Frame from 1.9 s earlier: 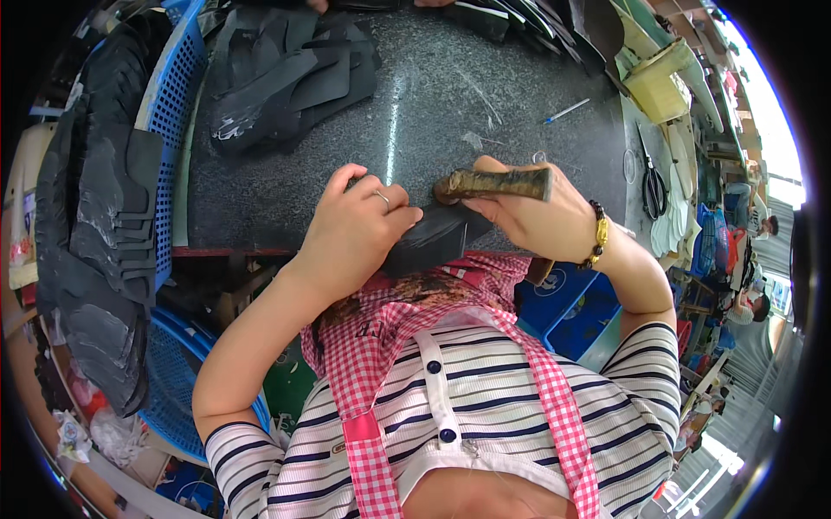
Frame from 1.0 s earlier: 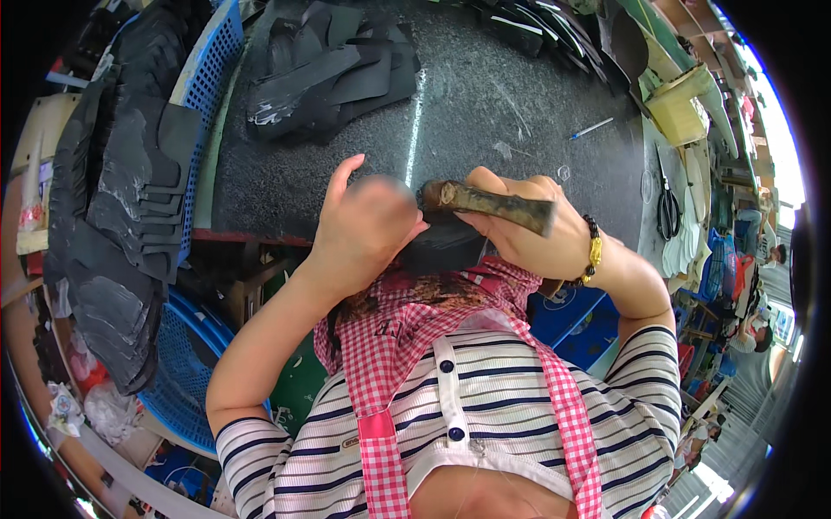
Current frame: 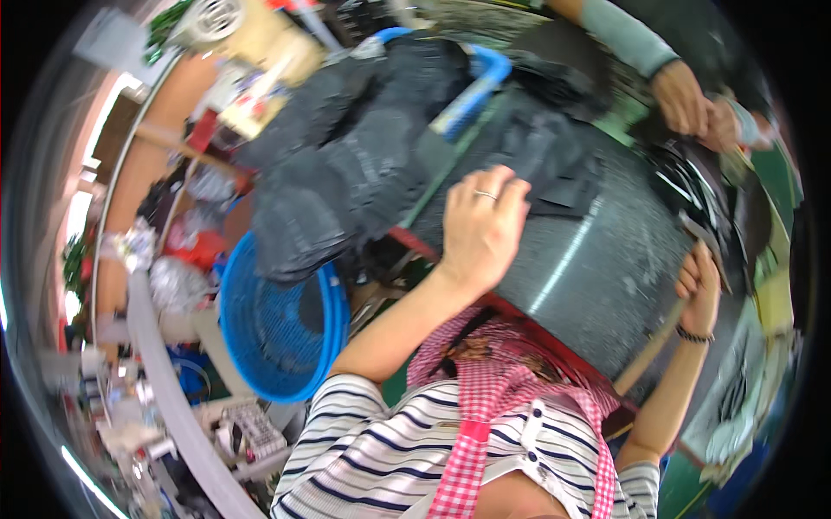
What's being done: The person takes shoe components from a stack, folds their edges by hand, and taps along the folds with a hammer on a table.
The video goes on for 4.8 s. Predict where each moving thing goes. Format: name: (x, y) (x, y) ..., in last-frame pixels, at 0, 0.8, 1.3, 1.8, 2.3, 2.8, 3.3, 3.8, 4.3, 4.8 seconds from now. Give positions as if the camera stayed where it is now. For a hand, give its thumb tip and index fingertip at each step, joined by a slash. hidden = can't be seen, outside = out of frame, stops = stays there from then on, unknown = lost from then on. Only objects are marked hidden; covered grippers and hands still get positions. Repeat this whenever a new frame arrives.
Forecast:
wooden-handled hammer: (688, 288) (419, 212) (336, 213) (349, 186) (330, 208) (369, 196) (400, 178) (436, 173) (446, 172) (509, 173)
stack of black shoe pieces: (301, 214) (301, 214) (301, 214) (295, 215) (291, 203) (302, 194) (322, 157) (355, 130) (373, 131) (402, 98)
left hand: (512, 205)/(514, 184) (322, 245)/(321, 236) (326, 250)/(319, 245) (303, 241)/(261, 235) (273, 260)/(288, 234) (320, 252)/(311, 217) (339, 257)/(346, 222) (346, 249)/(369, 192) (358, 244)/(373, 202) (372, 261)/(375, 205)
right hand: (701, 244)/(697, 256) (403, 226)/(393, 197) (347, 222)/(337, 201) (342, 214)/(338, 190) (312, 244)/(314, 196) (324, 192)/(348, 177) (352, 143)/(360, 136) (402, 119)/(412, 119) (418, 115)/(428, 117) (485, 79)/(481, 84)

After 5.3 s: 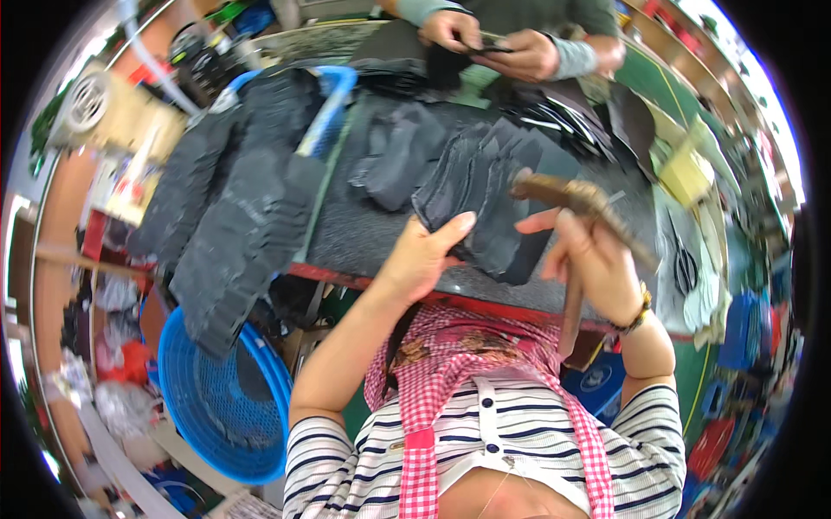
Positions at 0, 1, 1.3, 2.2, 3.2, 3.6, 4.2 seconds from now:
wooden-handled hammer: (580, 227) (558, 146) (553, 142) (555, 135) (572, 293) (571, 305) (572, 284)
stack of black shoe pieces: (493, 197) (544, 190) stops
black shoe piece: hidden hidden (543, 213) (552, 201) (507, 307) (505, 311) (513, 313)
left hand: (472, 212)/(475, 193) (506, 188)/(504, 173) (535, 187)/(534, 178) (541, 197)/(550, 178) (508, 288)/(514, 266) (519, 274)/(520, 270) (504, 286)/(511, 274)
right hand: (556, 216)/(541, 196) (546, 171)/(552, 149) (546, 179)/(546, 159) (546, 172)/(547, 156) (556, 301)/(555, 284) (551, 312)/(554, 288) (552, 288)/(558, 274)

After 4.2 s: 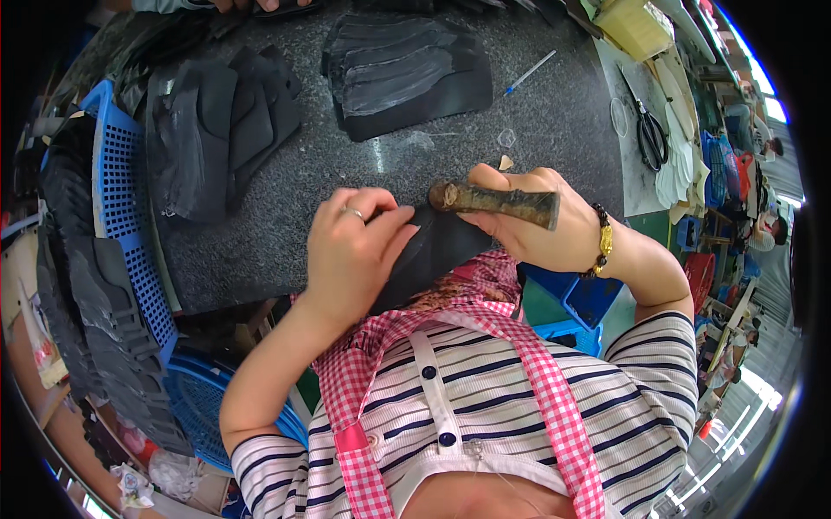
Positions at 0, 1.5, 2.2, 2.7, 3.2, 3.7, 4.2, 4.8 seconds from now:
wooden-handled hammer: (497, 204) (450, 231) (414, 267) (517, 34) outside outside (498, 223) (506, 191)
black shoe piece: (428, 253) (410, 267) (407, 264) (193, 134) (189, 142) stops
black shoe piece: hidden hidden hidden (419, 107) (416, 98) (513, 246) (416, 250) (421, 252)
left hand: (404, 227)/(406, 211) (362, 271)/(369, 259) (385, 282)/(369, 268) (194, 170)/(164, 148) (372, 74)/(359, 61) (454, 236)/(463, 215) (406, 238)/(406, 193) (416, 212)/(415, 203)
right hand: (469, 219)/(473, 194) (429, 256)/(422, 234) (404, 267)/(383, 239) (485, 51)/(483, 43) (405, 24)/(421, 24) (412, 28)/(419, 28) (478, 240)/(482, 213) (476, 217)/(480, 192)

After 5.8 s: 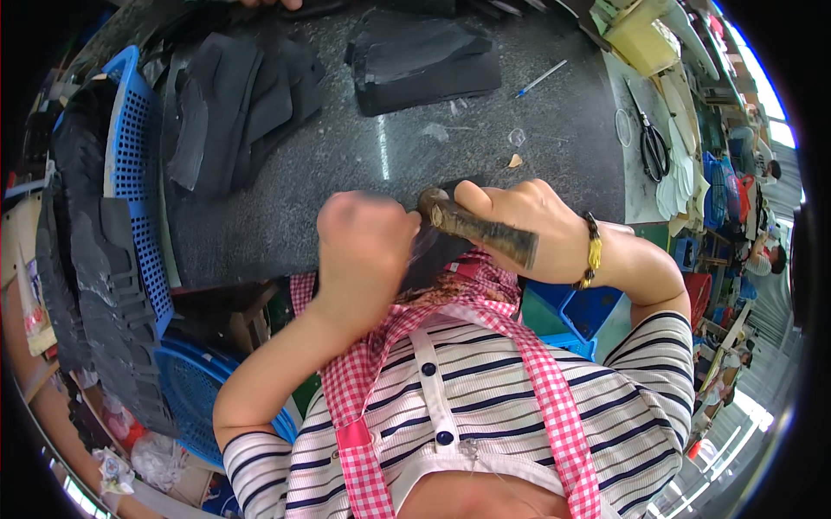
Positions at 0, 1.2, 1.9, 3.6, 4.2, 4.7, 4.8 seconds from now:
wooden-handled hammer: (478, 228) (428, 243) (504, 17) (374, 32) (520, 77) (654, 169) (610, 183)
black shoe piece: (435, 247) (407, 257) (429, 238) (236, 126) stops
black shoe piece: hidden hidden (432, 88) (416, 99) (440, 94) (562, 158) (509, 159)
left hand: (401, 237)/(407, 221) (371, 270)/(365, 257) (383, 221)/(356, 197) (356, 142)/(376, 107) (371, 110)/(390, 64) (437, 127)/(440, 78) (498, 184)/(488, 122)
right hand: (462, 232)/(463, 203) (423, 257)/(403, 226) (476, 36)/(479, 38) (372, 74)/(394, 39) (484, 90)/(488, 71) (591, 173)/(613, 141) (554, 190)/(579, 164)

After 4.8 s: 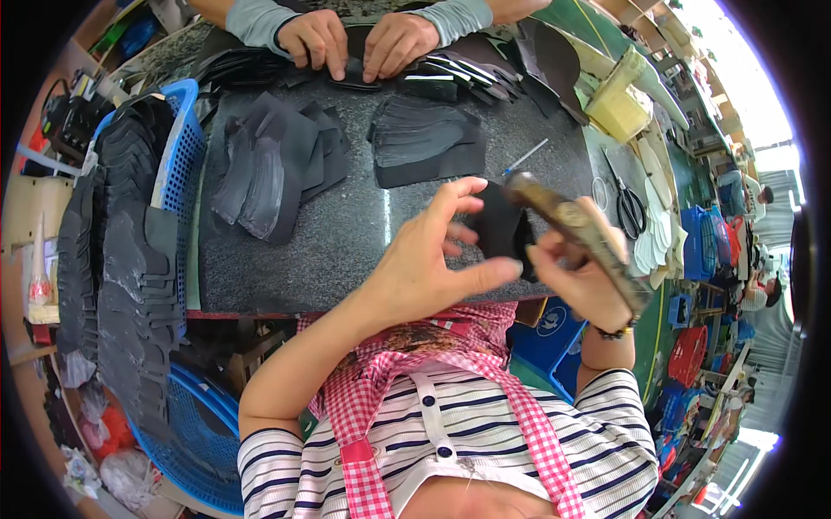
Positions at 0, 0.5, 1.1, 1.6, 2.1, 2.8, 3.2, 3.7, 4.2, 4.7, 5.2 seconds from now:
wooden-handled hammer: (580, 240) (504, 270) (485, 305) (515, 247) (504, 250) (474, 271) (466, 264) (444, 269) (415, 256) (474, 102) (399, 90)
black shoe piece: (500, 227) (421, 283) (410, 296) (424, 296) (438, 293) (425, 298) (415, 303) (408, 305) (397, 292) (284, 159) (275, 170)
left hand: (489, 246)/(483, 196) (392, 285)/(381, 283) (429, 260)/(432, 249) (428, 262)/(430, 256) (423, 273)/(430, 257) (401, 278)/(408, 270) (380, 286)/(387, 282) (367, 292)/(374, 284) (385, 309)/(371, 280) (281, 170)/(274, 145) (389, 138)/(370, 142)
right hand: (534, 250)/(554, 227) (484, 288)/(486, 262) (490, 322)/(474, 285) (489, 261)/(484, 250) (478, 271)/(475, 256) (467, 281)/(454, 264) (452, 291)/(439, 270) (430, 288)/(424, 269) (411, 276)/(411, 255) (452, 123)/(462, 115) (399, 126)/(414, 96)

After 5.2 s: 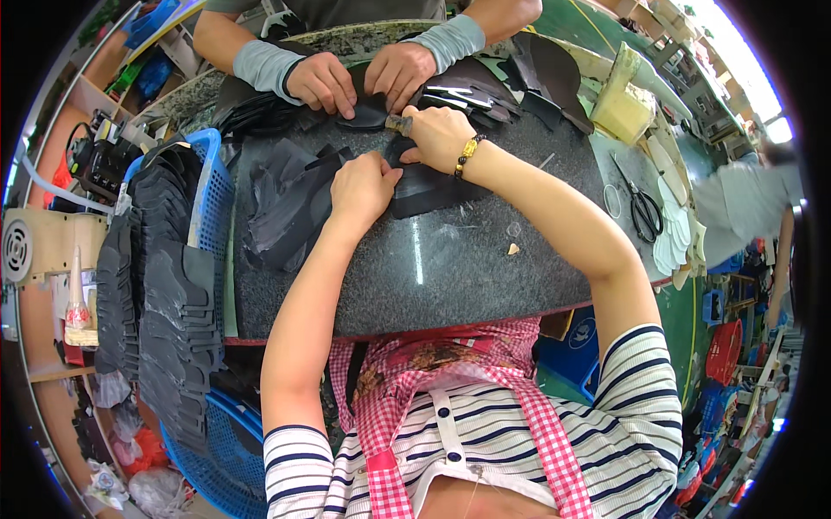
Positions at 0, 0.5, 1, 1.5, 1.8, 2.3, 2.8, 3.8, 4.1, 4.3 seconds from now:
wooden-handled hammer: (401, 126) (387, 131) (495, 210) (495, 271) (491, 259) (480, 249) (474, 245) (465, 274) (461, 297) (458, 281)
black shoe piece: (431, 195) (440, 205) (439, 292) (434, 310) (435, 310) (443, 313) (444, 309) (442, 310) (440, 313) (436, 316)
left hand: (398, 172)/(381, 177) (432, 195)/(415, 199) (392, 310)/(393, 282) (426, 284)/(424, 269) (418, 284)/(424, 271) (421, 292)/(420, 267) (426, 288)/(428, 270) (415, 309)/(418, 291) (401, 323)/(409, 301) (395, 329)/(407, 307)
right hand: (406, 160)/(416, 129) (403, 160)/(409, 135) (468, 228)/(455, 210) (477, 292)/(482, 274) (472, 279)/(477, 261) (460, 273)/(463, 254) (458, 268)/(462, 252) (451, 289)/(446, 265) (450, 302)/(447, 278) (446, 302)/(443, 281)

